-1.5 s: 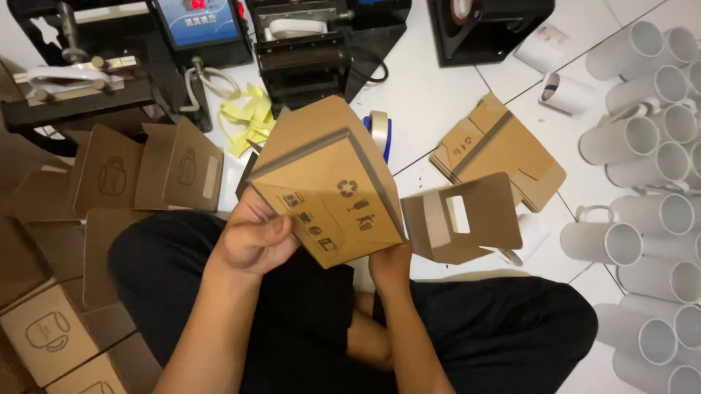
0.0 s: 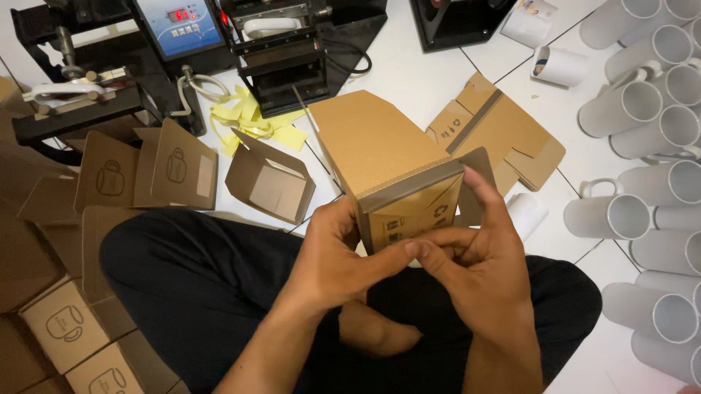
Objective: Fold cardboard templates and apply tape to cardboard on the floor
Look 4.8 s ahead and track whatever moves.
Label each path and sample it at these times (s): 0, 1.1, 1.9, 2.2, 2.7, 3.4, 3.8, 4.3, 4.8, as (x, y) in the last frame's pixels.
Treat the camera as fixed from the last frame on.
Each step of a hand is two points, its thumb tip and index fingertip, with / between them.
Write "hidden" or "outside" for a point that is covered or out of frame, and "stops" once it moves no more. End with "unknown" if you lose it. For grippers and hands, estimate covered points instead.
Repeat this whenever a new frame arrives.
brown cardboard mug box: (389, 175) (364, 167) (402, 257) (404, 263) (373, 213) (373, 213) (373, 213) hidden hidden
brown cardboard mug box: (498, 134) (498, 134) (498, 134) (498, 134) (498, 134) (503, 130) (614, 65) (496, 268) (480, 271)
left hand: (418, 249)/(413, 211) (356, 205)/(360, 181) (318, 333)/(329, 306) (300, 278)/(289, 207) (351, 272)/(345, 221) (347, 280)/(348, 244) (345, 278)/(346, 234) (459, 272)/(511, 162) (378, 327)/(411, 171)
right hand: (416, 252)/(464, 180) (404, 243)/(444, 178) (434, 376)/(424, 344) (390, 334)/(421, 258) (551, 226)/(546, 227) (482, 170)/(492, 184) (656, 137)/(640, 164) (662, 199)/(525, 234) (540, 204)/(477, 196)

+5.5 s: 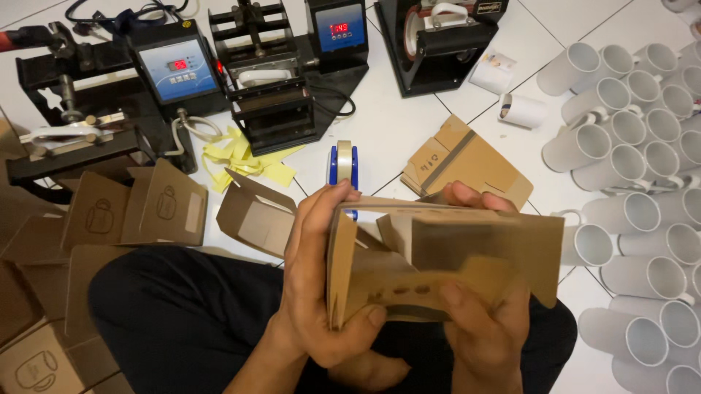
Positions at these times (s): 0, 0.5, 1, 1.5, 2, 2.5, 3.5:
brown cardboard mug box: (433, 263) (424, 219) (424, 216) (417, 220) (420, 221) (425, 224) (414, 273)
left hand: (380, 315)/(342, 196) (402, 327)/(343, 178) (400, 289)/(346, 187) (400, 286)/(346, 192) (404, 295)/(345, 192) (410, 299)/(349, 197) (397, 350)/(368, 220)
right hand: (459, 293)/(494, 211) (398, 310)/(457, 258) (405, 282)/(415, 234) (412, 287)/(400, 221) (417, 288)/(388, 254) (443, 297)/(407, 269) (427, 270)/(444, 223)

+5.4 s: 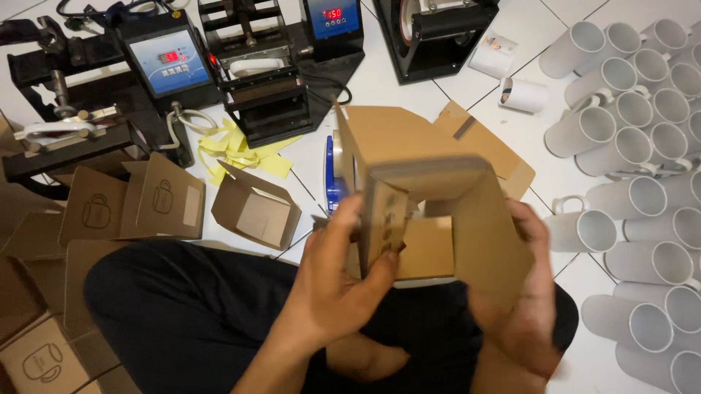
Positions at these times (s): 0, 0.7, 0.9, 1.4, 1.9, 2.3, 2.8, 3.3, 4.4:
brown cardboard mug box: hidden (330, 237) (330, 237) (330, 237) (330, 237) (330, 237) (330, 237) (343, 229) (420, 255)
brown cardboard mug box: (427, 202) (431, 224) (428, 225) (424, 232) (428, 234) (410, 257) (233, 145) (159, 122) (164, 133)
brown cardboard mug box: (437, 187) (437, 187) (437, 187) (437, 187) (437, 187) (437, 187) (437, 187) (420, 207) (476, 197)
left hand: (390, 263)/(384, 207) (396, 298)/(398, 224) (387, 305)/(405, 226) (406, 274)/(408, 262) (406, 268)/(405, 275) (385, 338)/(401, 306) (202, 241)/(208, 164) (142, 187)/(130, 126) (149, 188)/(136, 128)
right hand: (520, 311)/(505, 212) (445, 266)/(479, 189) (443, 263)/(479, 194) (463, 285)/(466, 200) (415, 285)/(460, 210) (440, 302)/(452, 222) (378, 220)/(373, 200) (378, 256)/(393, 236) (334, 241)/(343, 227)

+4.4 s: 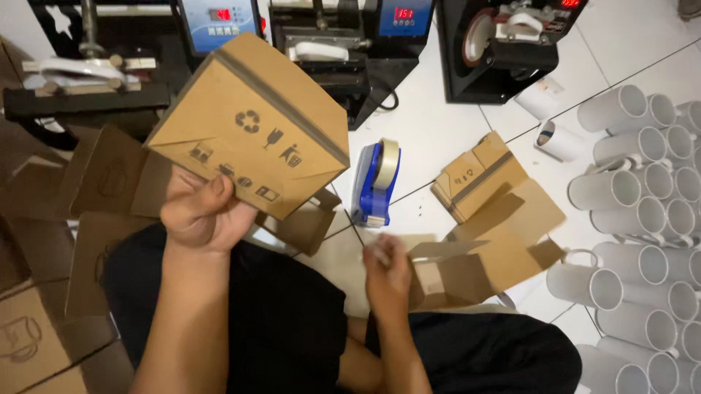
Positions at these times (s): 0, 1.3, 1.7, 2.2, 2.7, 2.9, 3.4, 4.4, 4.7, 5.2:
brown cardboard mug box: (254, 123) (293, 121) (387, 125) (389, 137) (426, 167) (450, 183) (507, 218) (519, 231) (490, 218) (463, 221)
blue tape dispenser: (377, 184) (380, 179) (380, 215) hidden hidden hidden hidden (383, 186) stops
left hand: (227, 185)/(220, 108) (263, 178)/(261, 112) (347, 170)/(368, 126) (346, 181)/(368, 147) (389, 214)/(413, 191) (412, 233)/(435, 212) (482, 297)/(486, 272) (545, 325)/(536, 280) (511, 295)/(510, 274) (467, 285)/(453, 266)
right hand: (368, 257)/(378, 243) (369, 227)/(369, 232) (360, 226)/(371, 223) (363, 239)/(365, 238) (382, 324)/(373, 315) (421, 332)/(418, 314) (493, 353)/(538, 298) (511, 312)/(561, 251) (495, 298)/(526, 246) (484, 304)/(509, 237)

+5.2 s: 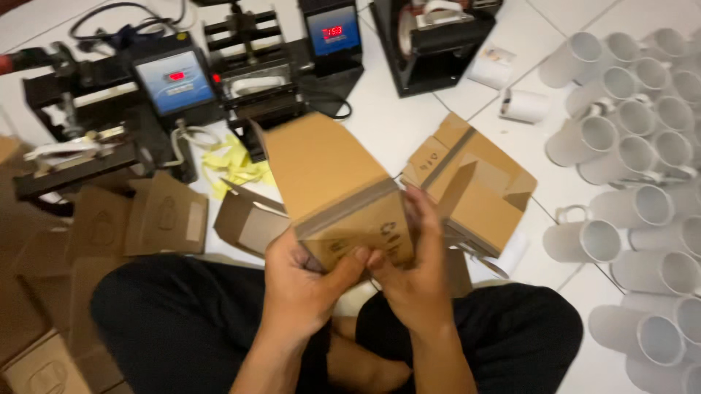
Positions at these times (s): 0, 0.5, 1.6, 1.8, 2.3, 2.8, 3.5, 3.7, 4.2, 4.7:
brown cardboard mug box: (337, 192) (359, 200) (346, 254) (353, 262) (336, 274) (335, 271) (272, 300) (18, 241) outside (150, 332)
brown cardboard mug box: (482, 210) (482, 210) (482, 210) (482, 210) (482, 210) (476, 216) (405, 115) (289, 102) (183, 291) (222, 246)
left hand: (362, 247)/(353, 234) (360, 267)/(365, 243) (350, 315)/(351, 302) (366, 312)/(355, 279) (367, 375)/(357, 324) (361, 358)/(373, 327) (181, 346)/(208, 301) outside outside (173, 361)/(182, 346)
right hand: (376, 261)/(412, 200) (389, 278)/(416, 207) (469, 301)/(457, 297) (491, 287)/(480, 288) (533, 268)/(528, 272) (482, 224)/(505, 224) (436, 181)/(439, 166) (319, 174)/(339, 167) (235, 330)/(242, 320) (251, 283)/(257, 285)

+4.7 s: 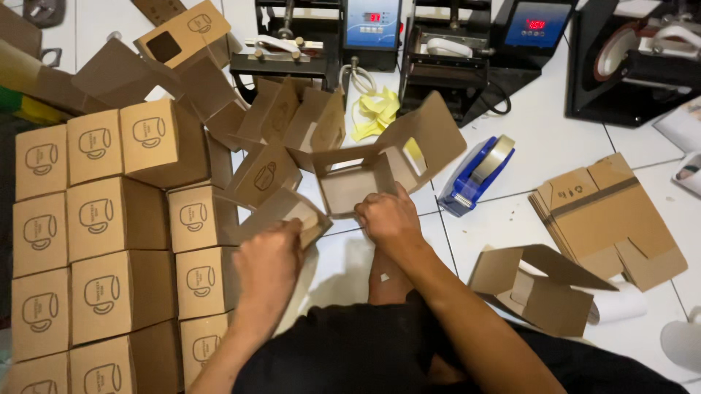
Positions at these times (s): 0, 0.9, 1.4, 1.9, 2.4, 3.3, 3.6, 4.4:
brown cardboard mug box: (537, 290) (531, 292) (467, 248) (395, 209) (409, 194) stops
brown cardboard mug box: (283, 219) (286, 200) (304, 198) (309, 195) (280, 175) (290, 173) stops
brown cardboard mug box: (353, 181) (355, 157) stops
brown cardboard box template: (608, 224) (608, 224) (608, 224) (608, 224) (608, 224) (668, 212) (682, 348) (601, 370)
left hand: (293, 250)/(301, 243) (315, 245)/(308, 218) (307, 232)/(304, 228) (309, 223)/(303, 214) (294, 240)/(313, 199) (444, 265)/(463, 199) (561, 263)/(570, 180) (542, 370)/(614, 277)
right hand: (361, 223)/(364, 227) (502, 341)/(519, 317) (472, 298)/(460, 295) (397, 243)/(393, 243) (528, 262)/(534, 252) (618, 253)/(609, 262) (699, 352)/(664, 363) (526, 342)/(531, 336)

